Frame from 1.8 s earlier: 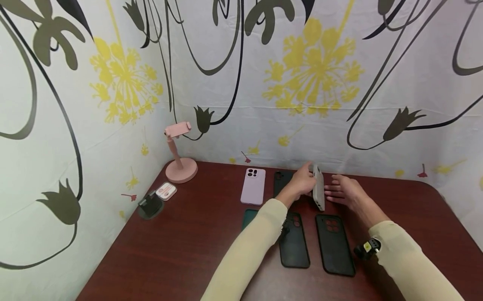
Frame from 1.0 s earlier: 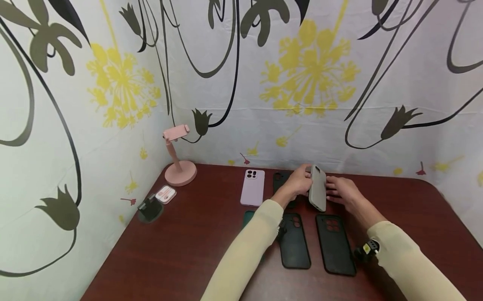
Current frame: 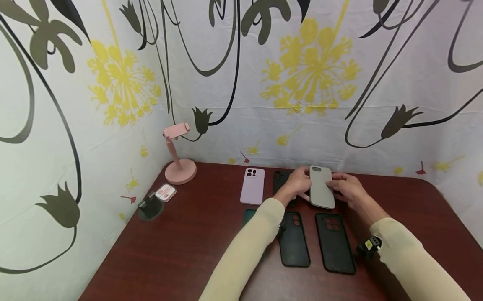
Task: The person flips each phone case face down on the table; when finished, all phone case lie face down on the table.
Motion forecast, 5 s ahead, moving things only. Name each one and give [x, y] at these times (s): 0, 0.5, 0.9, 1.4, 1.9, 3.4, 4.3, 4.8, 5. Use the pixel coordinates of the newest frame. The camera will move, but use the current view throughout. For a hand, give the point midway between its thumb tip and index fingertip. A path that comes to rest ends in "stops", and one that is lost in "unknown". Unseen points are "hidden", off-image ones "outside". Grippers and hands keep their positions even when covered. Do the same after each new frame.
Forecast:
left hand: [314, 175] [316, 179] [315, 185] [315, 186] [316, 180] [278, 186] [248, 213] [249, 219] [249, 220]
right hand: [334, 178] [335, 179] [334, 180] [334, 180] [334, 181] [286, 203] [271, 225] stops

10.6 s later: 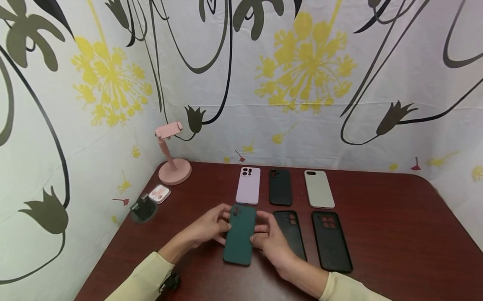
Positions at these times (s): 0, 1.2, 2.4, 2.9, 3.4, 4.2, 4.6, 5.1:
left hand: [239, 219] [238, 218] [238, 220] [238, 214] [255, 209] [279, 214] stops
right hand: [258, 224] [255, 227] [257, 232] [256, 229] [283, 221] [308, 215] stops

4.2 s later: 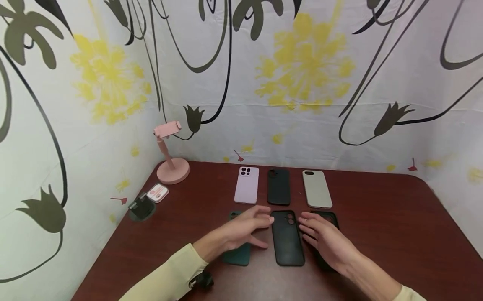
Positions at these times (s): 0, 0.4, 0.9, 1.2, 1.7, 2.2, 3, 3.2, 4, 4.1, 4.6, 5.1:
plain black phone case: [288, 238] [288, 238] [288, 238] [289, 237] [288, 237] [285, 236] [280, 236] [277, 235] [275, 235] [275, 236] [278, 234] [279, 233]
left hand: [277, 214] [278, 213] [280, 214] [281, 214] [285, 219] [290, 225] [286, 222] [283, 218] [275, 217] stops
right hand: [306, 215] [304, 217] [305, 216] [306, 216] [309, 216] [305, 217] [300, 217] [299, 219] [291, 219] [291, 220] [294, 224] [296, 222]

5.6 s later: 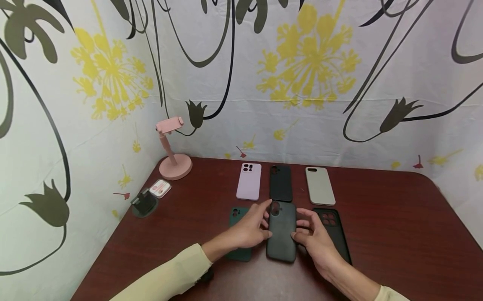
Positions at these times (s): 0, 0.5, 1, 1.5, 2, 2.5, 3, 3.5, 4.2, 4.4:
left hand: [277, 216] [276, 215] [276, 218] [279, 219] [279, 218] [280, 215] [290, 208] [322, 216] [331, 224] [332, 225]
right hand: [299, 221] [297, 221] [296, 223] [296, 223] [292, 221] [296, 220] [317, 213] [345, 209] unknown

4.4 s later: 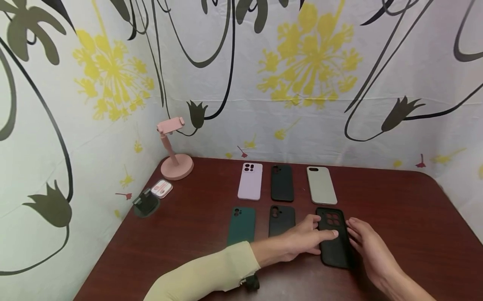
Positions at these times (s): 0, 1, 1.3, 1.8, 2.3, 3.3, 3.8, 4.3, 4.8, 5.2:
black phone case with cartoon print: [334, 238] [337, 240] [335, 239] [331, 236] [328, 236] [322, 234] [321, 233] [323, 233] [329, 232] [330, 233]
left hand: [333, 225] [331, 225] [331, 226] [331, 231] [333, 231] [326, 228] [320, 229] [320, 224] [322, 221] [322, 219]
right hand: [356, 214] [360, 215] [357, 210] [353, 211] [344, 216] [332, 223] [330, 221] [335, 220] [341, 215] [343, 215]

